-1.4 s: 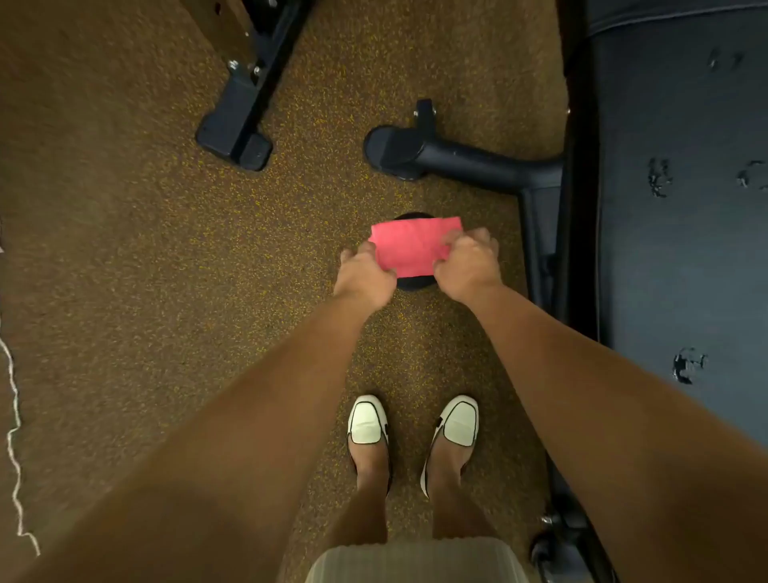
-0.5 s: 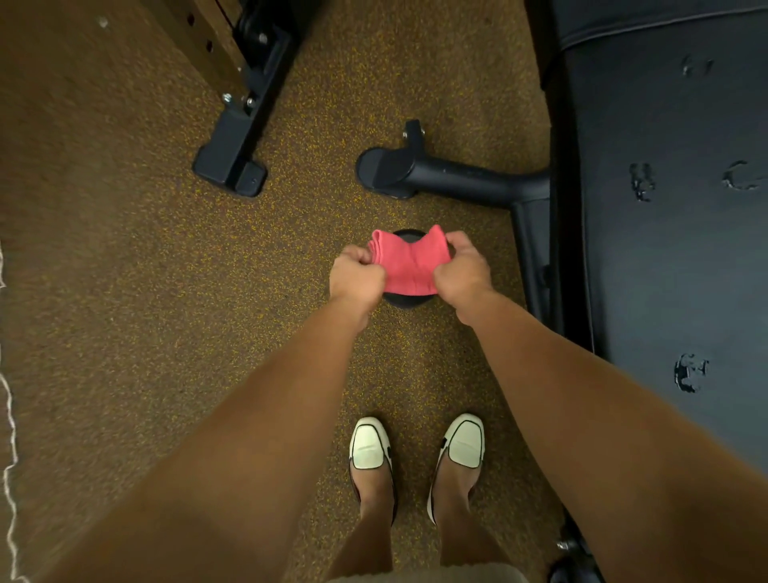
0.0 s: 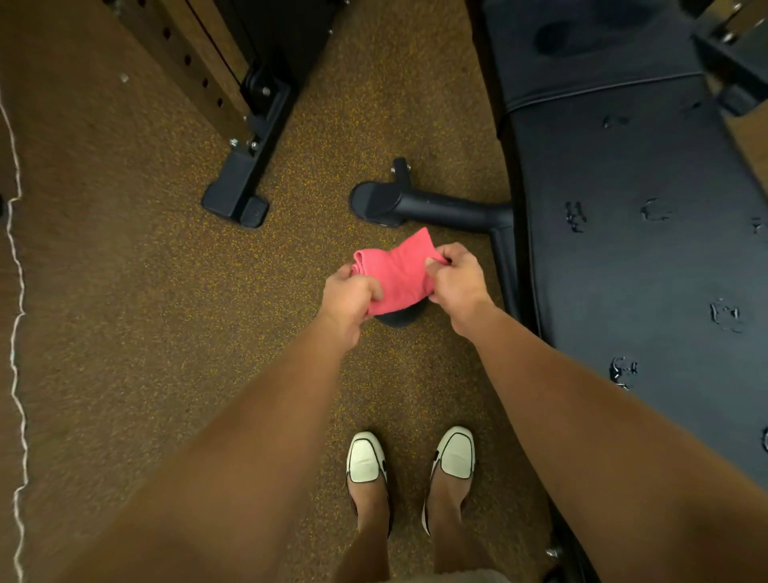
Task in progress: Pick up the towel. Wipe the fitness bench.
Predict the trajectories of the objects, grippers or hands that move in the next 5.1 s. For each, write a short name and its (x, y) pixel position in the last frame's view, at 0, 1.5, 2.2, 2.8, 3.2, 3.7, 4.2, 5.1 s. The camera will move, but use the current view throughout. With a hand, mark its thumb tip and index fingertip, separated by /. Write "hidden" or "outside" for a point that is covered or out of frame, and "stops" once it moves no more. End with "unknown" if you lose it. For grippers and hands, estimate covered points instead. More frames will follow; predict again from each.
pink towel: (398, 274) outside outside outside outside outside outside outside
left hand: (379, 301)/(374, 270) outside outside outside outside outside (520, 8)/outside (535, 27)/(510, 12)
right hand: (431, 260)/(425, 257) outside outside outside outside outside outside outside

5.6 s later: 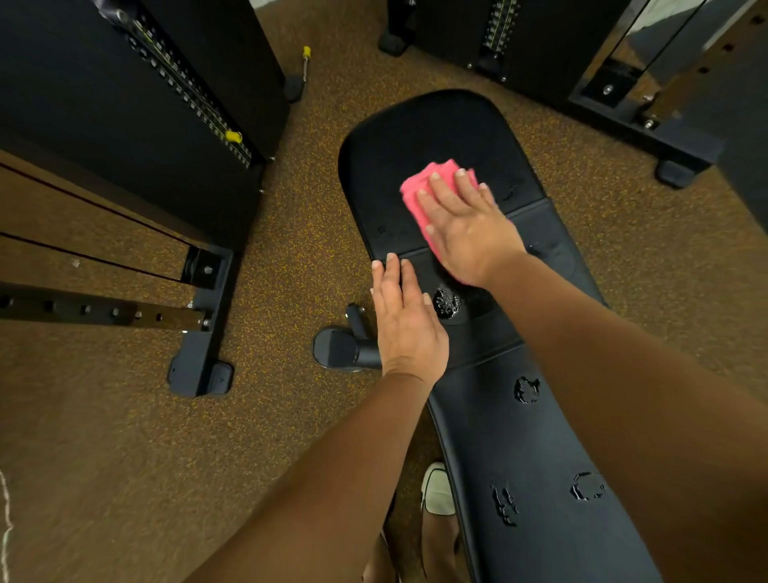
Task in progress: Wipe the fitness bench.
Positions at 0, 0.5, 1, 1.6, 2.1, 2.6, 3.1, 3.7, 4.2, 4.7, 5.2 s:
pink towel: (440, 201) (471, 178) (483, 165) (465, 168) (471, 155) (478, 139) (468, 131) (416, 160) (423, 150) (423, 146) (407, 144)
right hand: (431, 223)/(424, 183) (444, 194)/(450, 153) (456, 175)/(466, 133) (449, 181)/(445, 148) (454, 162)/(452, 128) (455, 143)/(462, 105) (440, 139)/(447, 99) (404, 183)/(395, 153) (411, 170)/(410, 153) (413, 176)/(402, 132) (393, 176)/(382, 133)

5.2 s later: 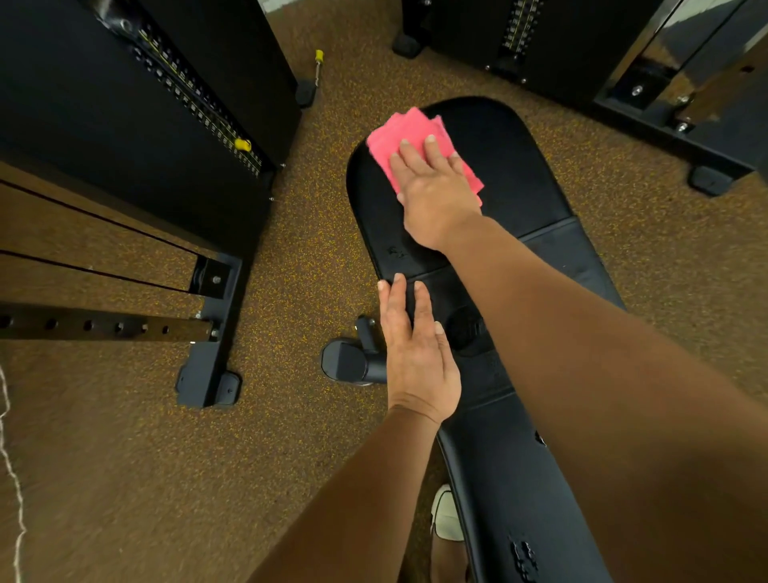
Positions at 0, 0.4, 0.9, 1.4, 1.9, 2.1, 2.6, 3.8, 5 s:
pink towel: (420, 157) (409, 174) (405, 202) (410, 223) (398, 246) (409, 243) (467, 210) (530, 188) (529, 232)
left hand: (429, 320)/(416, 282) (429, 320)/(416, 283) (429, 319)/(413, 284) (429, 319)/(392, 284) (430, 322)/(388, 286) (433, 319)/(391, 283) stops
right hand: (404, 192)/(393, 146) (406, 210)/(382, 165) (415, 238)/(377, 201) (424, 259)/(380, 229) (421, 273)/(373, 260) (441, 264)/(392, 252) (454, 248)/(442, 207) (510, 212)/(521, 171) (567, 223)/(560, 212)

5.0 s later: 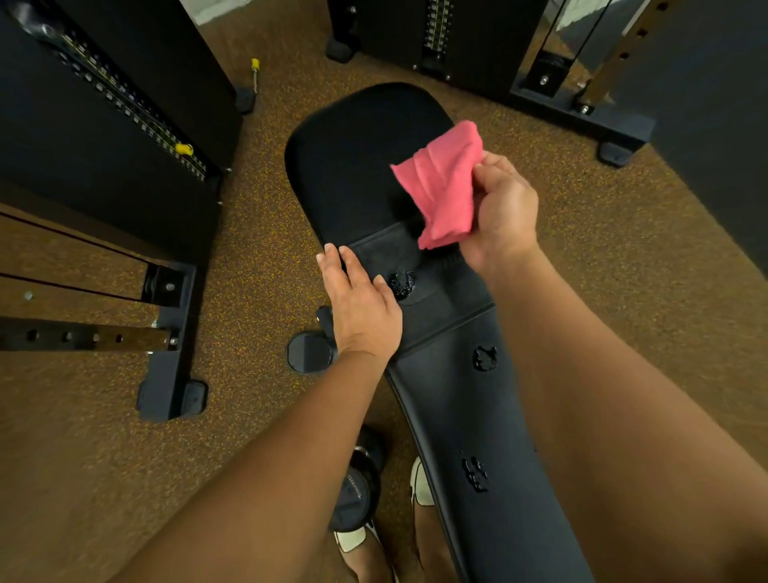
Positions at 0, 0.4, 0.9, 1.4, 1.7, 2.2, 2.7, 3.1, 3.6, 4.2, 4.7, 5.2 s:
pink towel: (443, 184) (417, 229) (404, 254) (399, 284) (395, 300) (396, 301) (391, 291) (390, 287) (384, 279) (388, 288) (414, 283) (430, 264)
left hand: (372, 275)/(338, 248) (369, 254)/(349, 240) (391, 236)/(379, 220) (380, 266)/(367, 269) (370, 286)/(355, 290) (419, 312)/(403, 282) (438, 317)/(407, 267) (433, 314)/(406, 264) (421, 306)/(395, 259) (424, 317)/(398, 266) (443, 321)/(429, 267) (466, 294)/(443, 242)
right hand: (472, 173)/(464, 162) (432, 252)/(422, 206) (417, 287)/(405, 219) (421, 292)/(409, 246) (413, 307)/(403, 259) (456, 301)/(440, 276) (483, 292)/(507, 251) (497, 300)/(536, 262) (495, 301)/(534, 260) (494, 302)/(533, 264) (494, 303)/(529, 269) (496, 304)/(530, 270)

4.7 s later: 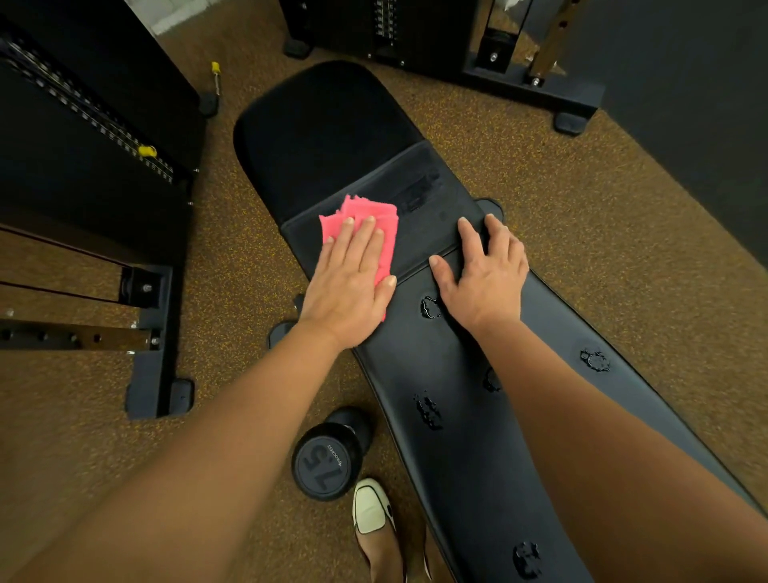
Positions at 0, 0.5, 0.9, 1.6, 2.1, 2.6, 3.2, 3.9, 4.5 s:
pink towel: (359, 242) (373, 222) (364, 209) (398, 189) (411, 170) (421, 175) (451, 190) (449, 219) (364, 236)
left hand: (389, 275)/(373, 226) (409, 248)/(383, 202) (405, 225)/(370, 187) (422, 217)/(414, 171) (440, 199)/(431, 154) (451, 196)/(438, 153) (463, 211)/(471, 174) (448, 252)/(464, 212) (370, 264)/(371, 223)
right hand: (437, 254)/(467, 220) (438, 255)/(469, 221) (437, 253)/(468, 218) (436, 256)/(467, 222) (436, 254)/(488, 223) (436, 256)/(495, 229) (438, 266)/(492, 228) (470, 276)/(490, 232) (468, 273)/(488, 231)

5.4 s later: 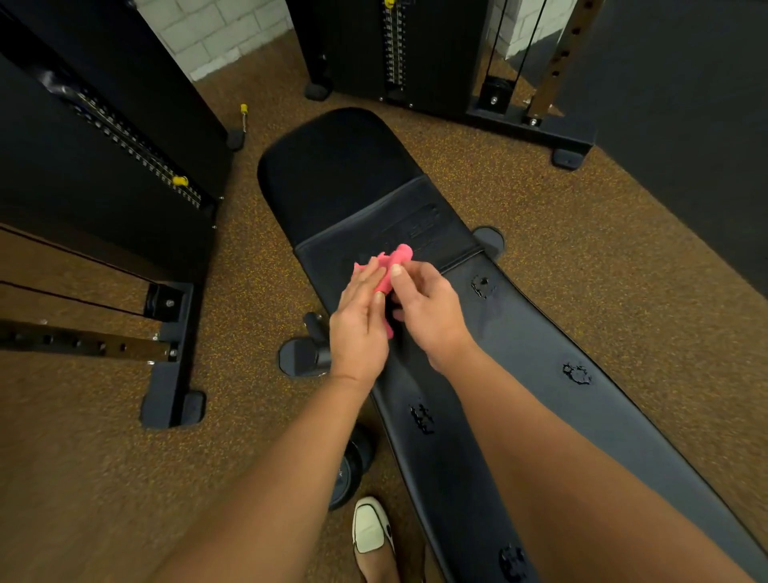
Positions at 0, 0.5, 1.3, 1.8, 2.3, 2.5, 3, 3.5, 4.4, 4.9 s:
pink towel: (384, 279) (392, 319) (403, 341) (412, 367) (408, 379) (405, 371) (406, 366) (412, 371) (413, 344) (433, 335)
left hand: (377, 289)/(381, 257) (390, 296)/(364, 278) (393, 345)/(363, 300) (394, 366)/(371, 328) (384, 396)/(369, 351) (381, 424)/(363, 377) (388, 417)/(362, 387) (382, 420)/(358, 389) (398, 410)/(371, 379) (399, 409)/(374, 377)
right hand: (387, 267)/(391, 268) (403, 286)/(406, 261) (422, 324)/(414, 285) (426, 353)/(414, 321) (418, 381)/(413, 349) (411, 397)/(408, 364) (399, 401)/(401, 359) (403, 406)/(406, 366) (401, 361)/(401, 314) (418, 350)/(426, 305)

